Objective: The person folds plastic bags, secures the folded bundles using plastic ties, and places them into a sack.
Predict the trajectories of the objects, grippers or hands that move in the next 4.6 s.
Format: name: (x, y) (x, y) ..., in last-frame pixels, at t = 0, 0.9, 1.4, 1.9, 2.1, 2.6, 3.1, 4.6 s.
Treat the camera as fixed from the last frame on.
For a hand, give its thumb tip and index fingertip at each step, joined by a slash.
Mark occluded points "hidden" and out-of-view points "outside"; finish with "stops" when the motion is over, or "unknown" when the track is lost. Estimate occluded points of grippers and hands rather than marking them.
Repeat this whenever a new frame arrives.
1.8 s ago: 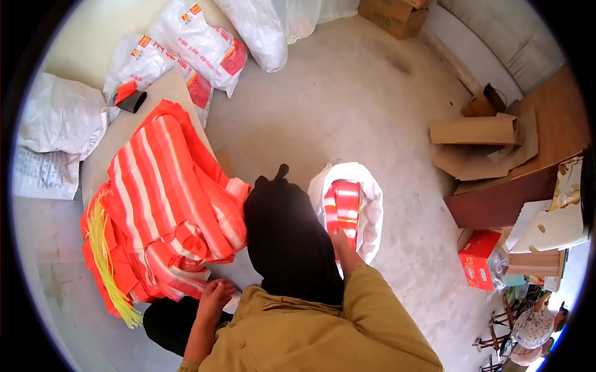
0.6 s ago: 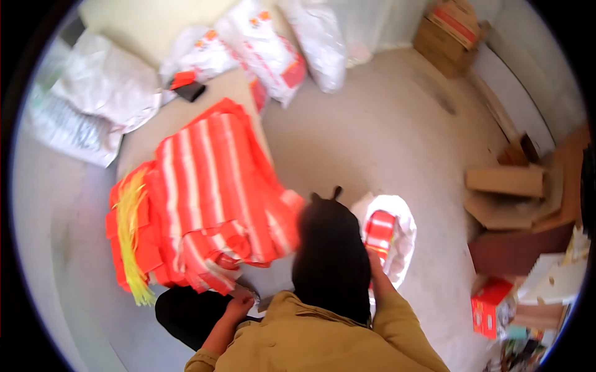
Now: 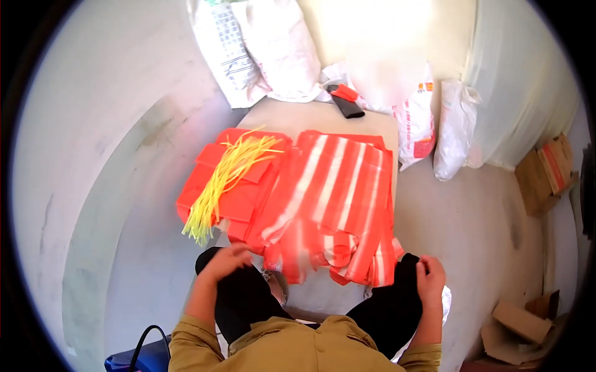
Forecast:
left hand: (248, 256)/(251, 252) (217, 249)/(215, 252) (226, 244)/(223, 244) (213, 248)/(210, 249) (206, 252)/(204, 254) stops
right hand: (420, 264)/(421, 260) (396, 255)/(404, 251) (403, 256)/(406, 255) (409, 260)/(413, 257) (411, 262)/(415, 260) (407, 258)/(410, 256) (408, 258)/(411, 256) (410, 262)/(414, 260)

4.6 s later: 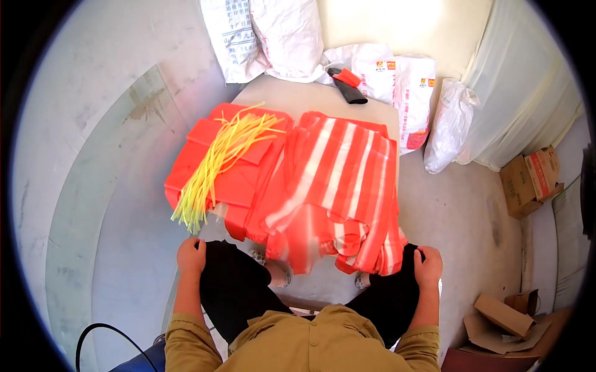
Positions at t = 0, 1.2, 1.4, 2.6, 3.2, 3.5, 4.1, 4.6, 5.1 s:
red and white striped plastic bags: (341, 173) (341, 173) (342, 171) (343, 172) (346, 169) (345, 165) (344, 165) (344, 167) (337, 188)
left hand: (202, 241)/(199, 243) (200, 241)/(198, 244) (199, 241)/(197, 243) (210, 237)/(204, 228) (302, 173)/(294, 170) (298, 166)/(296, 166) (298, 182)/(308, 183) (308, 193)/(315, 189) (283, 232)/(275, 213)
right hand: (417, 252)/(420, 250) (335, 227)/(334, 221) (333, 216)/(330, 210) (356, 205)/(356, 204) (367, 196)/(364, 195) (366, 191)/(362, 191) (370, 185)/(365, 186) (370, 187)/(365, 187) (340, 243)/(338, 239)

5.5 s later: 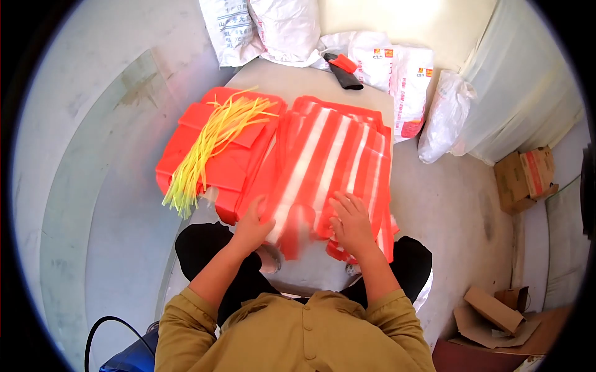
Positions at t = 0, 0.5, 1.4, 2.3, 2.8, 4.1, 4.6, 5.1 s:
red and white striped plastic bags: (330, 173) (340, 166) (341, 160) (344, 168) (346, 167) (339, 163) stops
left hand: (271, 222)/(262, 198) (323, 201)/(321, 174) (318, 212)/(330, 205) (320, 210)/(328, 202) (320, 205)/(325, 202) (319, 217)/(331, 206) (319, 219)/(330, 209) (319, 223)/(328, 213)
right hand: (331, 220)/(329, 204) (348, 206)/(341, 200) (344, 202)/(344, 193) (381, 213)/(386, 201) (383, 207)/(391, 195) (361, 218)/(353, 206) (351, 207)/(349, 204) (343, 197)/(343, 190)

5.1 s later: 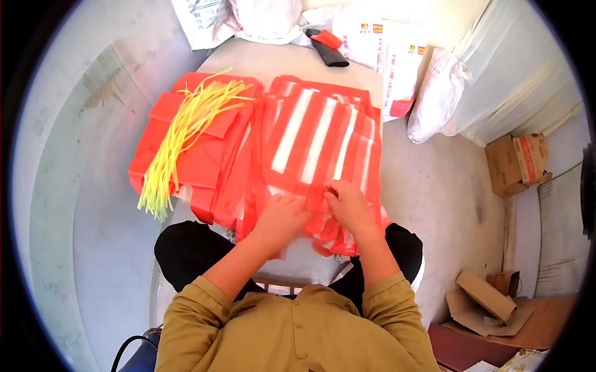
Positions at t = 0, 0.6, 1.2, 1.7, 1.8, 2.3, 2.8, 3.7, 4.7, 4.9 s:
red and white striped plastic bags: (320, 151) (321, 150) (324, 146) (325, 146) (324, 146) (325, 147) (323, 172) (326, 168) stops
left hand: (301, 223)/(311, 211) (304, 218)/(313, 211) (310, 194)/(310, 191) (302, 201)/(313, 189) (301, 199)/(311, 188) (287, 186)/(295, 178) (280, 209)/(276, 197) (276, 186)/(268, 192) (266, 198)/(273, 185) (266, 199)/(273, 185)
right hand: (328, 192)/(327, 184) (318, 192)/(318, 185) (333, 199)/(330, 189) (326, 213)/(321, 194) (325, 211)/(320, 192) (332, 200)/(324, 188) (342, 206)/(339, 200) (368, 208)/(371, 191) (362, 219)/(366, 202) (364, 222)/(367, 203)

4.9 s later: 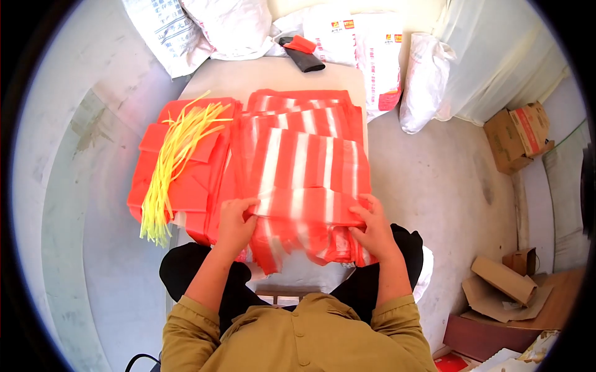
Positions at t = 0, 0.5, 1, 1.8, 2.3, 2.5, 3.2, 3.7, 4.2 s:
red and white striped plastic bags: (307, 179) (308, 181) (305, 186) (308, 183) (308, 183) (308, 183) (312, 180) (313, 180) (312, 200)
left hand: (251, 217)/(256, 203) (248, 218)/(256, 205) (248, 202)/(247, 198) (254, 183)/(248, 167) (254, 185)/(248, 172) (253, 185)/(250, 171) (279, 211)/(291, 184) (278, 203)/(291, 180) (256, 212)/(264, 200)
right hand: (354, 228)/(353, 208) (357, 223)/(353, 207) (365, 201)/(362, 199) (360, 185)/(360, 186) (361, 184)/(363, 184) (362, 182)/(364, 180) (338, 211)/(326, 189) (341, 206)/(331, 182) (358, 209)/(354, 195)

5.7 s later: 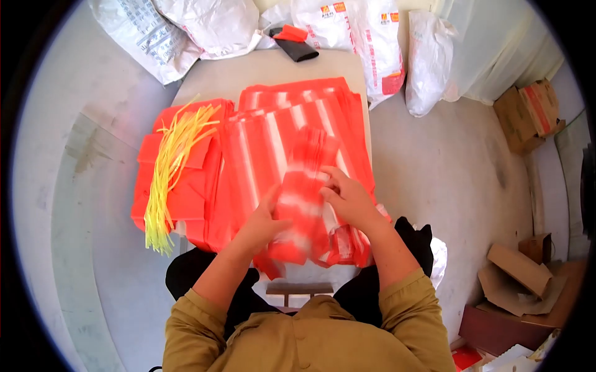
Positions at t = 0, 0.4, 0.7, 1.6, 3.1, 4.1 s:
red and white striped plastic bags: (303, 193) (303, 193) (303, 189) (298, 185) (293, 199) (279, 210)
left hand: (293, 220)/(285, 189) (299, 238)/(283, 194) (298, 237)/(280, 191) (289, 233)/(294, 200) (284, 256)/(286, 233) (271, 255)/(257, 209)
right hand: (323, 191)/(322, 171) (314, 202)/(302, 188) (314, 217)/(312, 218) (312, 188)/(311, 184) (301, 211)/(295, 191) (272, 224)/(304, 185)

